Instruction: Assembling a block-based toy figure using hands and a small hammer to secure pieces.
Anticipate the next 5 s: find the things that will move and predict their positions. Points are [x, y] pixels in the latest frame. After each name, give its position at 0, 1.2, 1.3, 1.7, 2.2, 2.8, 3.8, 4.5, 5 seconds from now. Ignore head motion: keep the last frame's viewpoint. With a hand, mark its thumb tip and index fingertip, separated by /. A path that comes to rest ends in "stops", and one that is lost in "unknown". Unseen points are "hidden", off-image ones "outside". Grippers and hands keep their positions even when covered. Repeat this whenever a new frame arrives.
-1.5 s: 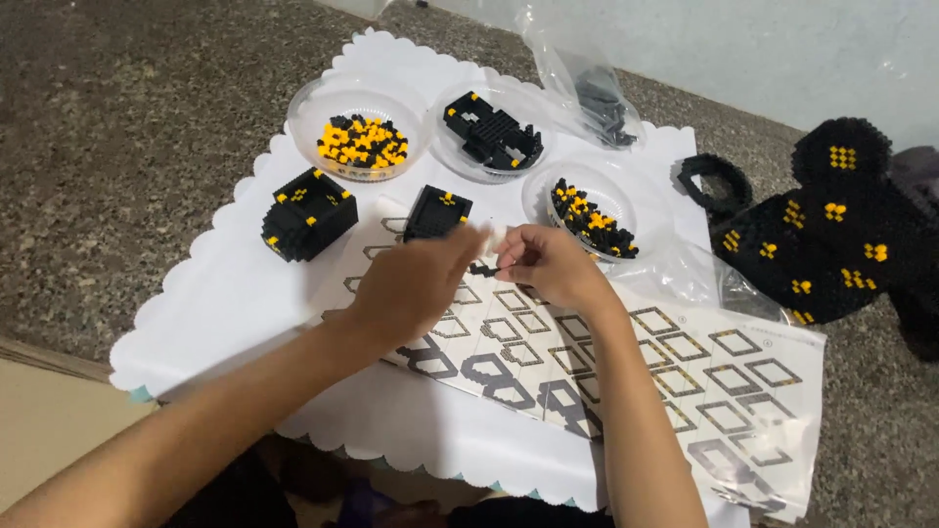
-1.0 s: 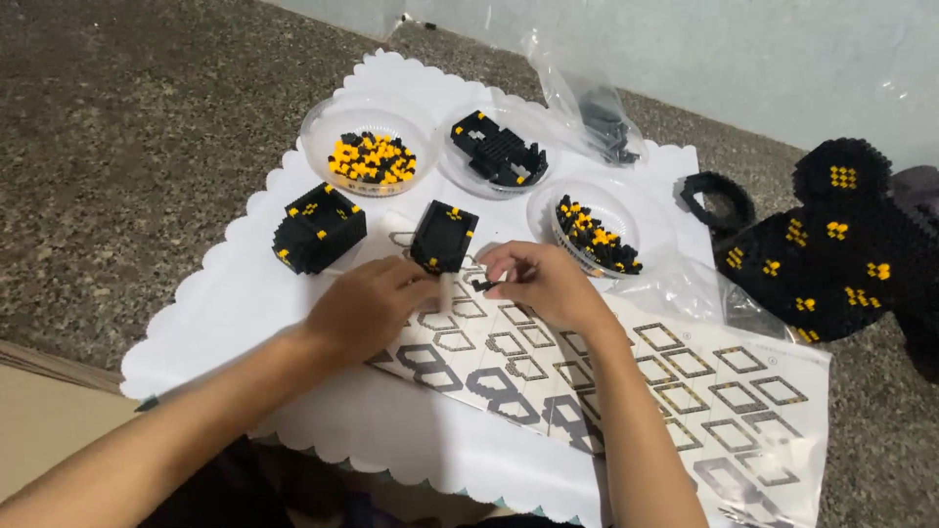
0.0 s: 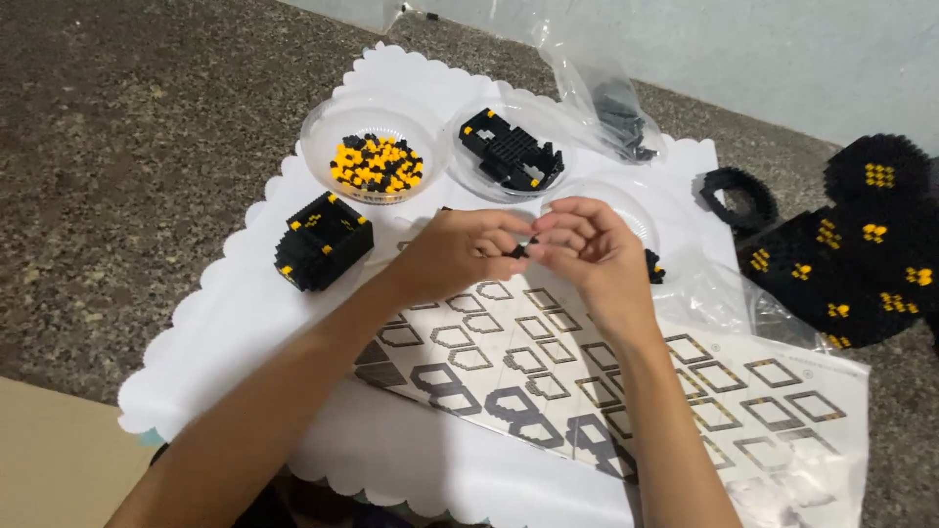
small black block strip: [519, 251] [527, 236] [527, 236] [529, 235] [526, 230] stops
left hand: [514, 266]/[528, 231] [524, 263]/[529, 210] [524, 265]/[530, 210] [520, 258]/[529, 213] [517, 256]/[526, 213] [511, 252]/[529, 221] [510, 238]/[524, 221] stops
right hand: [535, 259]/[551, 207] [545, 238]/[545, 211] [544, 237]/[543, 213] [546, 236]/[540, 218] [543, 238]/[539, 214] [535, 244]/[540, 218] [616, 250]/[630, 218] [600, 246]/[576, 214] [591, 250]/[581, 227]

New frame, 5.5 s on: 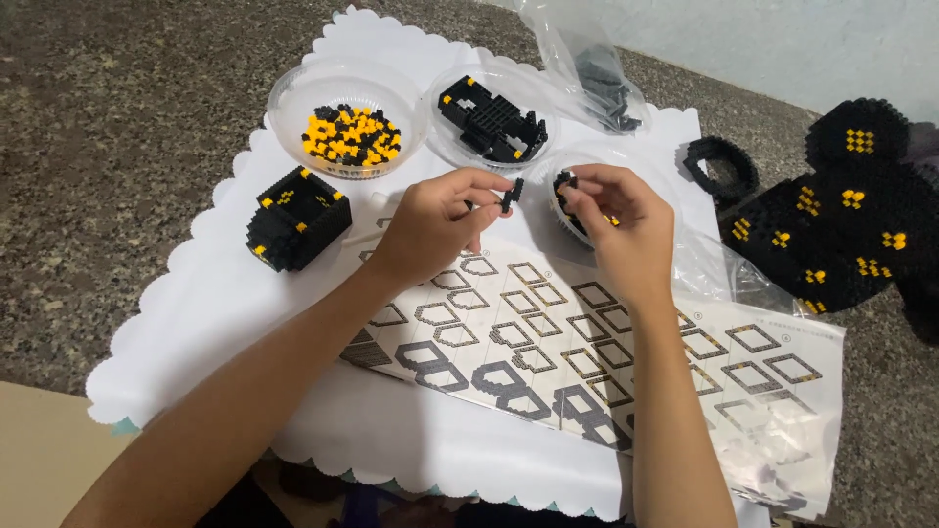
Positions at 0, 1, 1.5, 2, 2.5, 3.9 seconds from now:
small black block strip: [512, 195] [531, 217] [533, 197] [531, 192] stops
left hand: [489, 211]/[506, 192] [503, 229]/[519, 217] [503, 201]/[516, 186] [505, 210]/[514, 185] [500, 201]/[503, 172] [496, 195]/[501, 179]
right hand: [570, 195]/[575, 172] [513, 241]/[500, 215] [537, 202]/[503, 207] [534, 203]/[518, 191] [536, 202]/[523, 202] [536, 199]/[532, 211]

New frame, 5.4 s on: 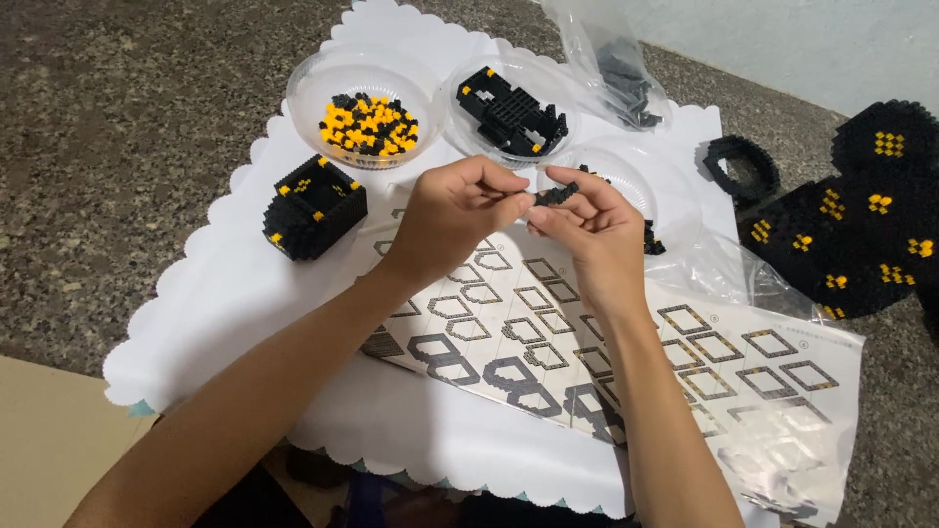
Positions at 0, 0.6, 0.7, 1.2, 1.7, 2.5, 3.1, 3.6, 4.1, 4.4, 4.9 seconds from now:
small white hammer: hidden hidden hidden hidden [461, 203] [513, 242] [513, 258] [526, 249] [531, 238] [527, 246] [526, 229]
small black block strip: [553, 195] [555, 198] [556, 198] [544, 218] [516, 260] [504, 261] hidden hidden [513, 262] stops
left hand: [516, 200]/[522, 185] [522, 201]/[522, 190] [524, 202]/[525, 193] [514, 210]/[520, 203] [447, 209]/[435, 200] [495, 226]/[481, 251] [496, 245]/[489, 271] [505, 246]/[495, 257] [517, 238]/[511, 246] [509, 244]/[502, 253] [509, 227]/[511, 230]
right hand: [537, 212]/[552, 171] [533, 222]/[557, 168] [533, 221]/[558, 166] [538, 234]/[538, 203] [521, 275]/[507, 241] [527, 263]/[506, 246] [528, 265]/[509, 241] [529, 264]/[509, 239] [531, 267]/[514, 221] [528, 265]/[513, 217] [527, 265]/[511, 226]

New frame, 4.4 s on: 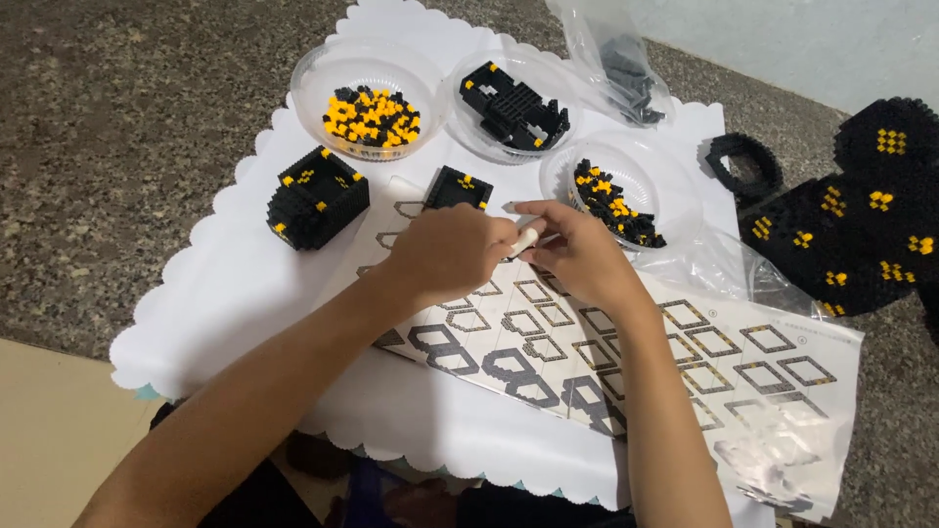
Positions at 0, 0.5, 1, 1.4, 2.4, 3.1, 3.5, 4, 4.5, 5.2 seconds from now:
small white hammer: [524, 239] [524, 222] [517, 230] [496, 176] [504, 174] [475, 146] [464, 194] [461, 191] hidden hidden
small black block strip: [511, 260] [508, 255] [508, 249] [501, 233] [537, 197] [611, 168] [681, 164] [709, 175] [639, 191] [633, 196]
left hand: [506, 237]/[500, 247] [506, 220]/[508, 224] [502, 230]/[507, 229] [496, 201]/[497, 177] [511, 210]/[512, 189] [467, 152]/[464, 156] [454, 190]/[444, 195] [458, 180]/[441, 171] [481, 174]/[475, 164] [489, 181]/[481, 176]
right hand: [526, 259]/[511, 211] [525, 259]/[510, 221] [532, 255]/[510, 216] [528, 248]/[515, 191] [548, 204]/[545, 175] [595, 179]/[594, 158] [674, 164]/[666, 157] [708, 160]/[686, 167] [587, 223]/[632, 204] [608, 203]/[622, 202]

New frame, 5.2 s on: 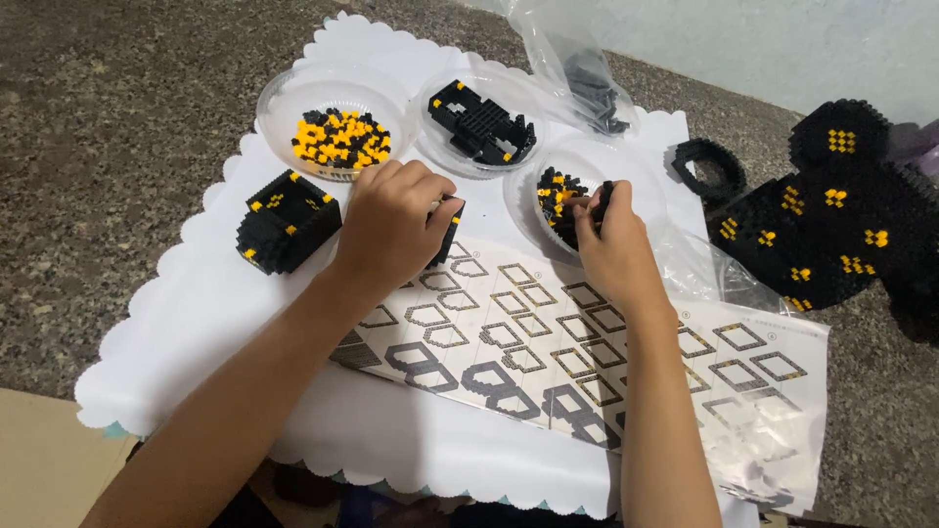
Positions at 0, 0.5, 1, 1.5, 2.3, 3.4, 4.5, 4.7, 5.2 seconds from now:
small black block strip: [602, 204] [567, 218] [552, 219] [601, 203] [553, 198] [542, 187] [520, 203] stops
left hand: [459, 196]/[451, 191] [461, 198]/[453, 193] [459, 197]/[453, 193] [478, 201]/[486, 195] [471, 182]/[473, 180] [459, 167]/[461, 166] [481, 204]/[486, 198] [485, 204]/[489, 196] [489, 200]/[499, 188]
right hand: [578, 212]/[592, 210] [548, 235]/[558, 223] [525, 237]/[546, 236] [545, 194]/[583, 209] [546, 218]/[545, 206] [531, 213]/[509, 192] [531, 197]/[499, 184] [522, 203]/[496, 207] [519, 208]/[500, 220]

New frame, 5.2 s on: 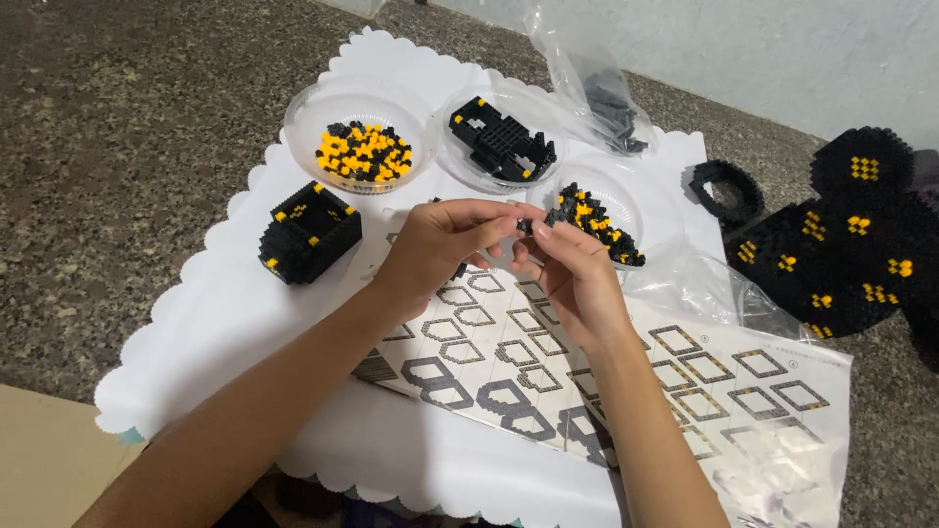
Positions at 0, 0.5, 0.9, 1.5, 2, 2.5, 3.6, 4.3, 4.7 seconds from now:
small white hammer: hidden hidden hidden hidden hidden hidden [509, 295] [523, 283] [530, 293]
small black block strip: [537, 223] [546, 220] [547, 219] [544, 224] [539, 229] [542, 225] [526, 299] stops
left hand: [516, 219]/[525, 207] [517, 224]/[524, 211] [518, 226]/[527, 214] [520, 229]/[525, 218] [514, 239]/[522, 225] [504, 236]/[505, 226] [452, 335]/[451, 338] [477, 343]/[481, 305] [483, 343]/[489, 301]
right hand: [542, 227]/[523, 238] [545, 228]/[523, 238] [545, 231]/[523, 240] [537, 237]/[523, 244] [538, 242]/[525, 223] [532, 247]/[530, 207] [538, 302]/[532, 284] [541, 312]/[531, 291] [542, 307]/[537, 284]

